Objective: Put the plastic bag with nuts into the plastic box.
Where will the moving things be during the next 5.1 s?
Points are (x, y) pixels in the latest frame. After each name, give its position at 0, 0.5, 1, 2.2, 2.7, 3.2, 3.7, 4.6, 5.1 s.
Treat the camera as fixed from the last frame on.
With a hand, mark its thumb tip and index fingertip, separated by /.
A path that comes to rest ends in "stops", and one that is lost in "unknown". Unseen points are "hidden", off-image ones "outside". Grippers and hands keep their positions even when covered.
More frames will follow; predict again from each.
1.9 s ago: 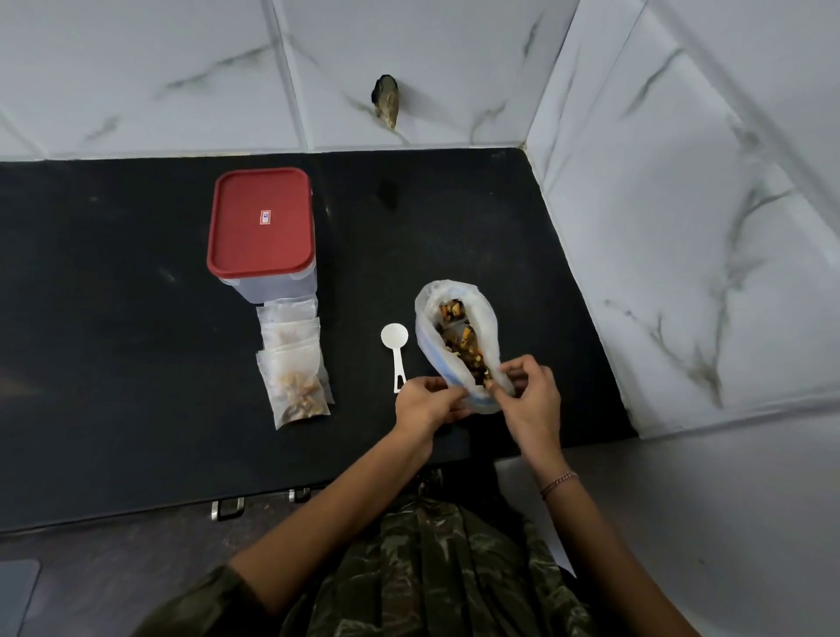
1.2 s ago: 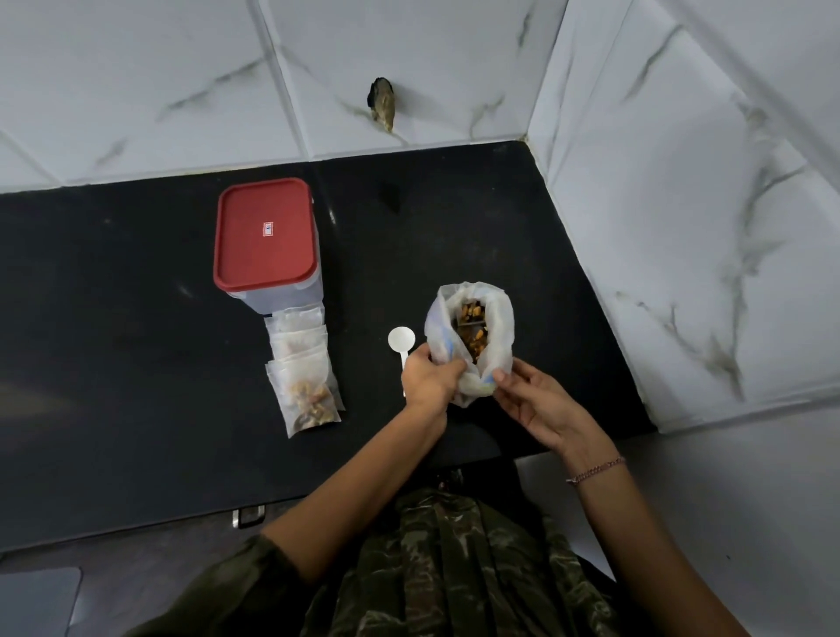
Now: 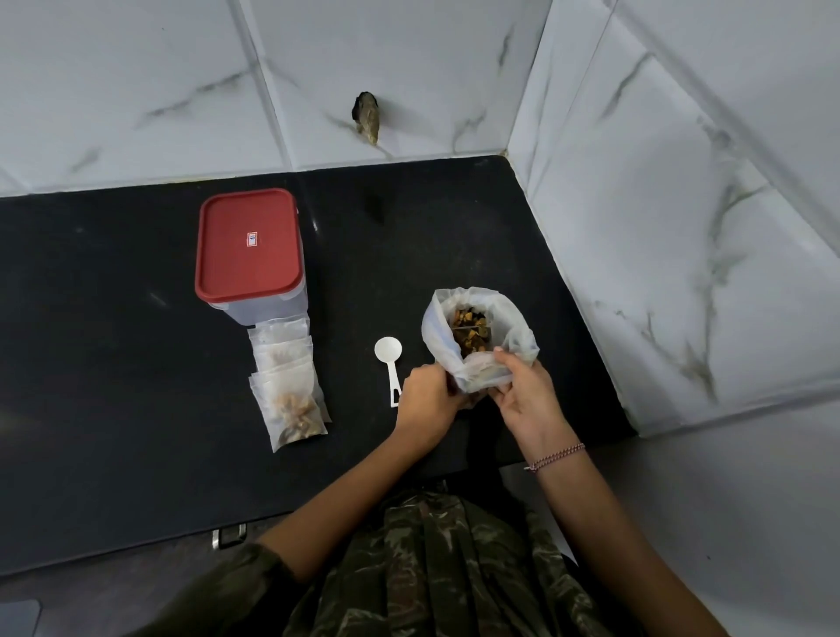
large zip bag with nuts: (476, 341) (465, 338) (465, 339) (461, 341) (456, 340) (461, 336) (466, 337) (448, 304) (443, 307)
left hand: (480, 388)/(459, 386) (467, 399)/(463, 404) (401, 357)/(416, 363) (428, 288)/(425, 291) (423, 282)/(422, 270) (433, 299)/(442, 295) (434, 289)/(442, 293) (423, 273)/(420, 242) (410, 259)/(411, 264)
right hand: (488, 351)/(494, 338) (478, 339)/(477, 325) (542, 296)/(532, 330) (456, 286)/(448, 281) (439, 275)/(434, 272) (451, 264)/(451, 268) (448, 258)/(433, 256) (449, 233)/(434, 230) (435, 236)/(422, 235)

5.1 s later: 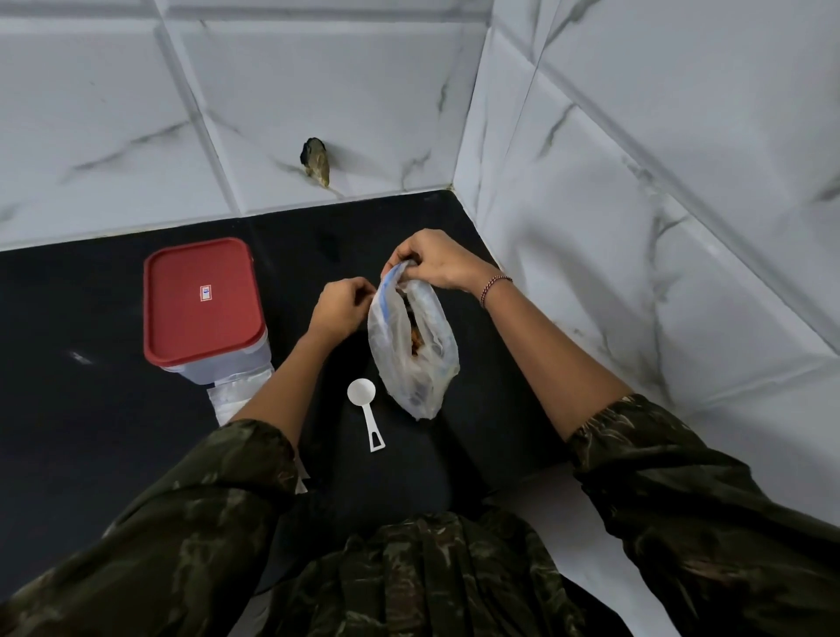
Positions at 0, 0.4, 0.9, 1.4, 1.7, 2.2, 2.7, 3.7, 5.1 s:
large zip bag with nuts: (412, 341) (409, 329) (409, 315) (407, 317) (405, 322) (403, 317) (403, 318) (394, 318) (396, 322)
left hand: (374, 297)/(376, 302) (358, 309)/(354, 315) (369, 318)/(388, 326) (392, 331)/(390, 327) (390, 319)/(379, 315) (375, 312)/(384, 317) (384, 318)/(394, 328) (361, 263)/(379, 269) (343, 255)/(351, 240)
right hand: (400, 275)/(386, 275) (385, 268)/(373, 259) (438, 261)/(428, 284) (439, 336)/(433, 327) (422, 325)/(418, 309) (422, 299)/(429, 293) (406, 345)/(403, 312) (401, 265)/(396, 232) (369, 214)/(358, 230)

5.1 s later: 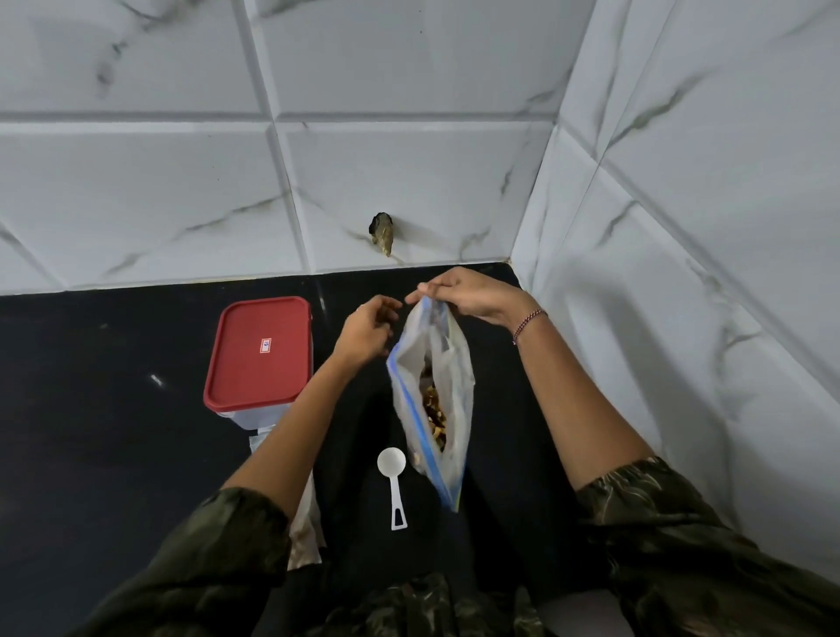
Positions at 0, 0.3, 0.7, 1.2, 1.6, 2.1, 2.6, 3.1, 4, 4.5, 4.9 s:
large zip bag with nuts: (433, 398) (423, 403) (427, 385) (428, 384) (427, 374) (443, 385) (434, 377) (447, 371) (446, 365) (447, 356) (462, 362)
right hand: (419, 292)/(408, 304) (418, 318)/(402, 310) (416, 311)/(403, 307) (419, 313)/(411, 299) (415, 269)/(408, 258) (448, 292)/(475, 265) (483, 359)/(473, 366) (460, 399)/(452, 385) (467, 356)/(480, 345) (479, 330)/(492, 316) (472, 309)/(488, 297)

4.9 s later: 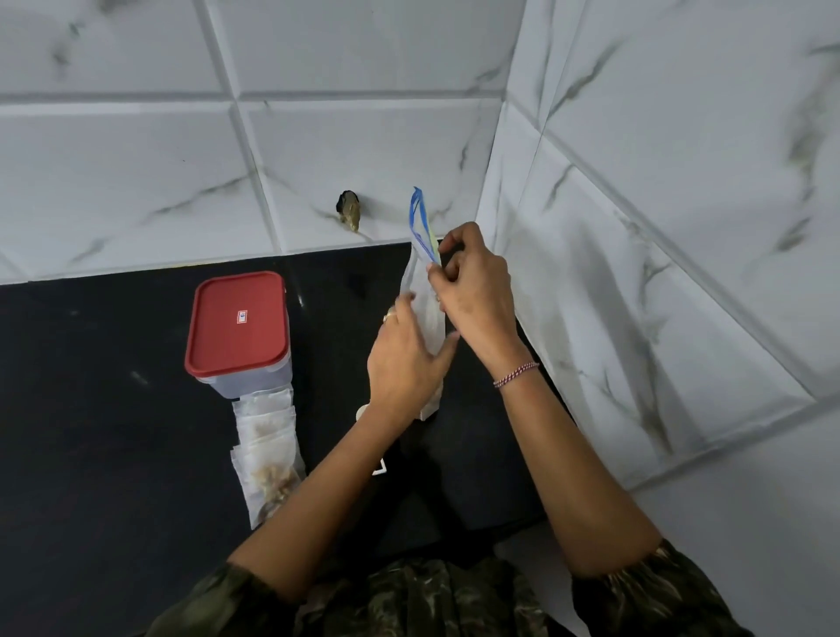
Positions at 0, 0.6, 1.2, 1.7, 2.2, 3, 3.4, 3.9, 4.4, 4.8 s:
large zip bag with nuts: (424, 309) (423, 289) (415, 290) (402, 290) (396, 294) (396, 303) (414, 306) (418, 322) (423, 335) (425, 340)
left hand: (456, 329)/(412, 292) (407, 216)/(426, 213) (327, 216)/(300, 180) (397, 213)/(395, 216) (395, 217)/(395, 215) (408, 220)/(408, 212) (445, 228)/(445, 190) (432, 265)/(442, 235) (417, 283)/(419, 272) (428, 308)/(424, 284)
right hand: (429, 257)/(443, 246) (437, 242)/(443, 216) (457, 225)/(466, 239) (478, 271)/(470, 266) (470, 327)/(469, 327) (482, 337)/(490, 321) (470, 259)/(468, 267) (447, 272)/(442, 254) (436, 284)/(437, 286) (435, 311)/(440, 308)

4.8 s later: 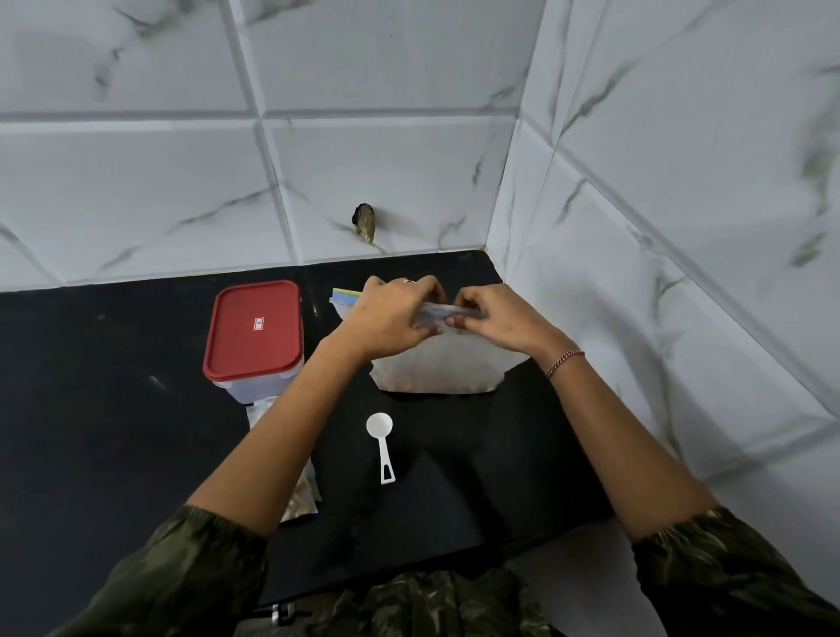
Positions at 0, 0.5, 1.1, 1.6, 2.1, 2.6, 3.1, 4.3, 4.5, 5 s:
large zip bag with nuts: (436, 349) (438, 358) (438, 359) (434, 359) (437, 365) (435, 367) (435, 370) (412, 363) stops
left hand: (440, 318)/(436, 295) (434, 322)/(423, 313) (429, 319)/(425, 311) (421, 325)/(415, 320) (425, 337)/(416, 336) (427, 350)/(418, 335) (421, 340)/(419, 334) (409, 346)/(401, 345) (410, 376)/(406, 348) (405, 361)/(417, 343)
right hand: (446, 321)/(451, 318) (435, 339)/(447, 309) (439, 328)/(444, 318) (425, 351)/(432, 315) (438, 338)/(441, 336) (436, 357)/(437, 340) (427, 363)/(436, 341) (417, 354)/(422, 339) (420, 384)/(429, 349) (423, 370)/(421, 348)

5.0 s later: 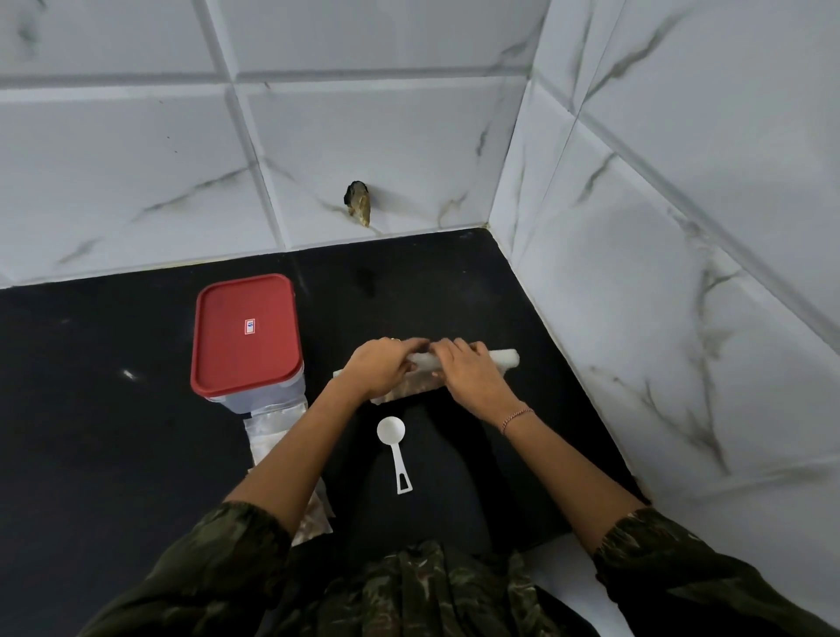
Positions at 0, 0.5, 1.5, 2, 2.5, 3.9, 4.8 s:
large zip bag with nuts: (427, 370) (424, 383) (423, 378) (418, 392) (415, 394) (389, 386) (389, 386)
red plastic lid: (247, 334) (247, 334) (247, 334) (247, 334) (247, 334) (249, 330) (231, 292)
left hand: (415, 360)/(425, 339) (416, 391)/(416, 363) (414, 372)/(412, 366) (421, 386)/(408, 352) (426, 416)/(401, 344) (171, 365)/(190, 349) (207, 372)/(201, 354)
right hand: (435, 369)/(431, 344) (423, 391)/(432, 364) (431, 369)/(440, 364) (427, 397)/(415, 375) (419, 424)/(407, 362) (212, 386)/(215, 334) (216, 288)/(232, 296)

